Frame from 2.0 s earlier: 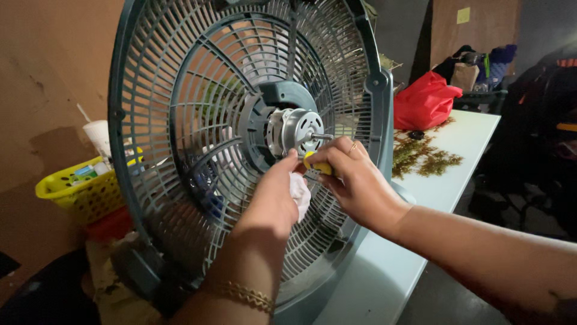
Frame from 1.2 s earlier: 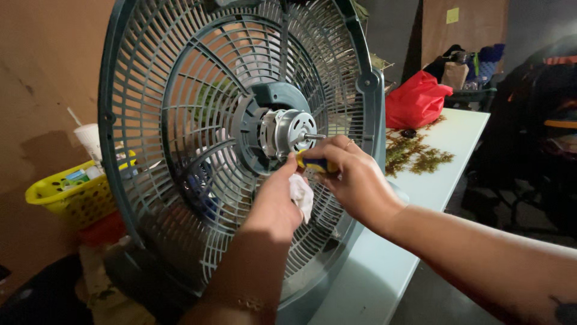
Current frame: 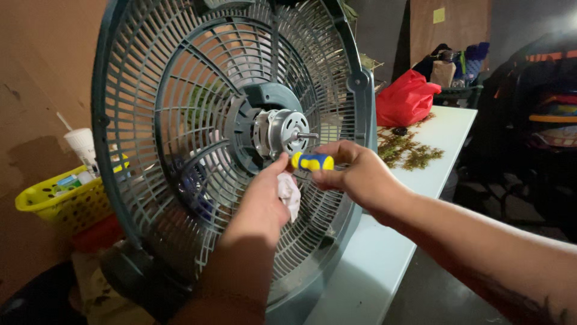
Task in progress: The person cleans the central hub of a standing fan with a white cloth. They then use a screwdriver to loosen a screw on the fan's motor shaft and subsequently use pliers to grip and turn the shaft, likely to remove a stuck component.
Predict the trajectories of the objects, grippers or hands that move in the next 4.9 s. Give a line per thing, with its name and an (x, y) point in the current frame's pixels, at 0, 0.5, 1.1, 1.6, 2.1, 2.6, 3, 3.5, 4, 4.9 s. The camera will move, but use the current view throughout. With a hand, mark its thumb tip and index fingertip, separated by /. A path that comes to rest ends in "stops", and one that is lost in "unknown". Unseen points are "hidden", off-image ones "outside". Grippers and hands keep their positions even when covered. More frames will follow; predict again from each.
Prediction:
stubby blue and yellow screwdriver: (310, 162) (307, 161) (301, 163) (307, 166) (307, 163) (303, 170) (309, 169) (311, 163) (308, 167) (302, 174)
small white cloth: (288, 194) (293, 194) (291, 192) (291, 197) (292, 198) (292, 204) (293, 205) (292, 203) (293, 209) (294, 201)
left hand: (283, 155)/(287, 163) (285, 157)/(290, 162) (283, 154)/(287, 158) (286, 151)/(291, 164) (281, 156)/(291, 167) (290, 164)/(291, 163) (290, 161)/(295, 163) (289, 155)/(298, 172) (294, 167)/(296, 162) (282, 157)/(294, 165)
right hand: (315, 173)/(313, 156) (317, 163)/(316, 169) (313, 158)/(309, 152) (310, 184)/(300, 160) (311, 177)/(307, 153) (316, 159)/(311, 169) (305, 184)/(305, 162) (312, 177)/(309, 155) (309, 173)/(305, 166) (308, 194)/(299, 169)

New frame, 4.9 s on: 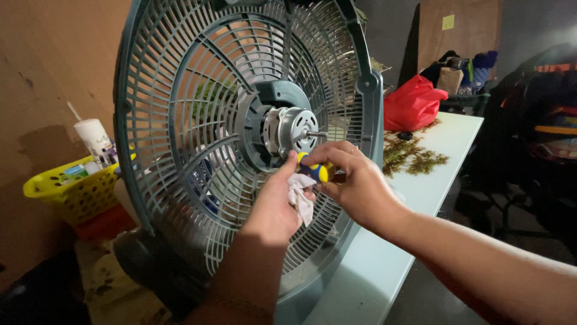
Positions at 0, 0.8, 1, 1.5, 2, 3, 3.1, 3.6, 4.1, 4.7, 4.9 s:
stubby blue and yellow screwdriver: (312, 169) (337, 179) (347, 181) (348, 168) (338, 171) (320, 177) (319, 182) (317, 157) stops
small white cloth: (301, 197) (286, 185) (288, 176) hidden hidden (265, 154) stops
left hand: (291, 153)/(303, 161) (277, 151)/(279, 150) (280, 151)/(274, 155) (274, 145)/(268, 144) (280, 154)/(269, 153) (281, 149)/(270, 149) stops
right hand: (316, 190)/(309, 164) (345, 189)/(338, 175) (358, 188)/(350, 176) (330, 144)/(326, 124) (311, 141)/(317, 137) (333, 167)/(313, 174) (333, 163)/(313, 171) (316, 167)/(314, 149) (316, 169)/(317, 149) (318, 172)/(318, 149) (319, 173)/(314, 149)

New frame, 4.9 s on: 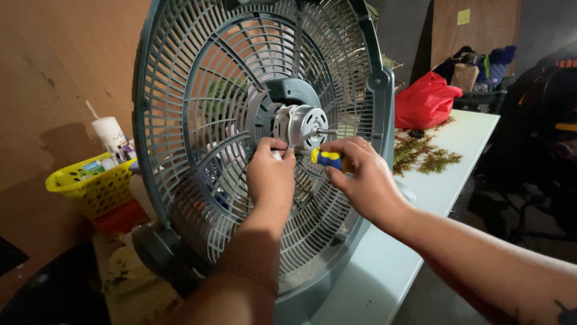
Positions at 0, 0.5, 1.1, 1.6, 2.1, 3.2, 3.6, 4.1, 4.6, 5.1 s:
small white cloth: (276, 155) (274, 155) (309, 185) (313, 185) (317, 186) (291, 179) (279, 159) stops
left hand: (291, 151)/(281, 147) (286, 151)/(280, 147) (307, 146)/(315, 155) (313, 138)/(328, 160) (314, 144)/(327, 158) (281, 152)/(285, 160) (291, 154)/(285, 148) stops
right hand: (328, 171)/(324, 148) (323, 158)/(328, 147) (343, 142)/(324, 166) (332, 137)/(329, 182) (337, 137)/(336, 181) (328, 141)/(340, 166) (335, 136)/(344, 177) (344, 145)/(338, 174) (325, 151)/(325, 178) (338, 137)/(330, 161)

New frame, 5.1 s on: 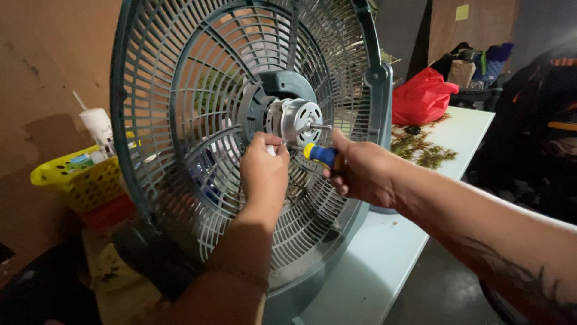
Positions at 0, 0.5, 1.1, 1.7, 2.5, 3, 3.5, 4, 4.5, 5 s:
stubby blue and yellow screwdriver: (319, 154) (322, 150) (312, 153) (314, 156) (313, 159) (325, 167) (46, 290) outside (55, 225) (122, 220)
small white cloth: (271, 150) (274, 150) (270, 151) (272, 152) (274, 151) (277, 159) outside hidden hidden hidden
left hand: (284, 146)/(277, 143) (285, 145)/(280, 142) (283, 146)/(276, 142) (283, 146)/(276, 143) (282, 149)/(276, 144) (282, 162)/(278, 135) (24, 294)/(85, 254) outside (49, 202)/(68, 215) (125, 200)/(135, 211)
right hand: (333, 132)/(325, 156) (329, 133)/(320, 168) (315, 146)/(312, 164) (313, 151)/(315, 163) (311, 147)/(311, 157) (323, 149)/(325, 165) (53, 308)/(75, 260) outside (135, 216)/(154, 199) (190, 220)/(203, 206)

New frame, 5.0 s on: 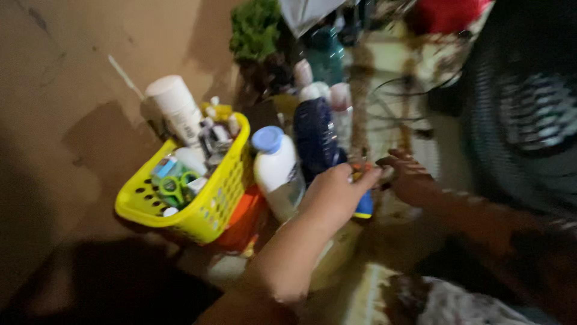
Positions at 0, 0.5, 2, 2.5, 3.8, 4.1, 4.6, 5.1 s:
stubby blue and yellow screwdriver: (362, 200) (343, 200) outside outside outside outside outside outside
yellow and black pliers: hidden (385, 173) outside outside outside outside outside outside
left hand: (377, 171)/(353, 185) (350, 174)/(335, 185) outside outside outside outside outside outside
right hand: (380, 177)/(381, 157) (384, 186)/(385, 168) outside outside outside outside outside outside

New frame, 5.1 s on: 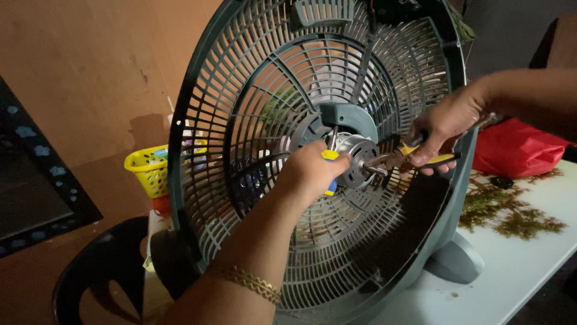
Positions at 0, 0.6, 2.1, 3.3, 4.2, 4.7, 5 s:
yellow and black pliers: (408, 157) (406, 178) (402, 165) (384, 193) (353, 204) (372, 207) (385, 197)
right hand: (413, 163)/(425, 172) (410, 190)/(411, 201) (409, 174)/(404, 182) (386, 201)/(378, 213) (362, 196)/(344, 202) (373, 205)/(360, 220) (387, 203)/(381, 220)

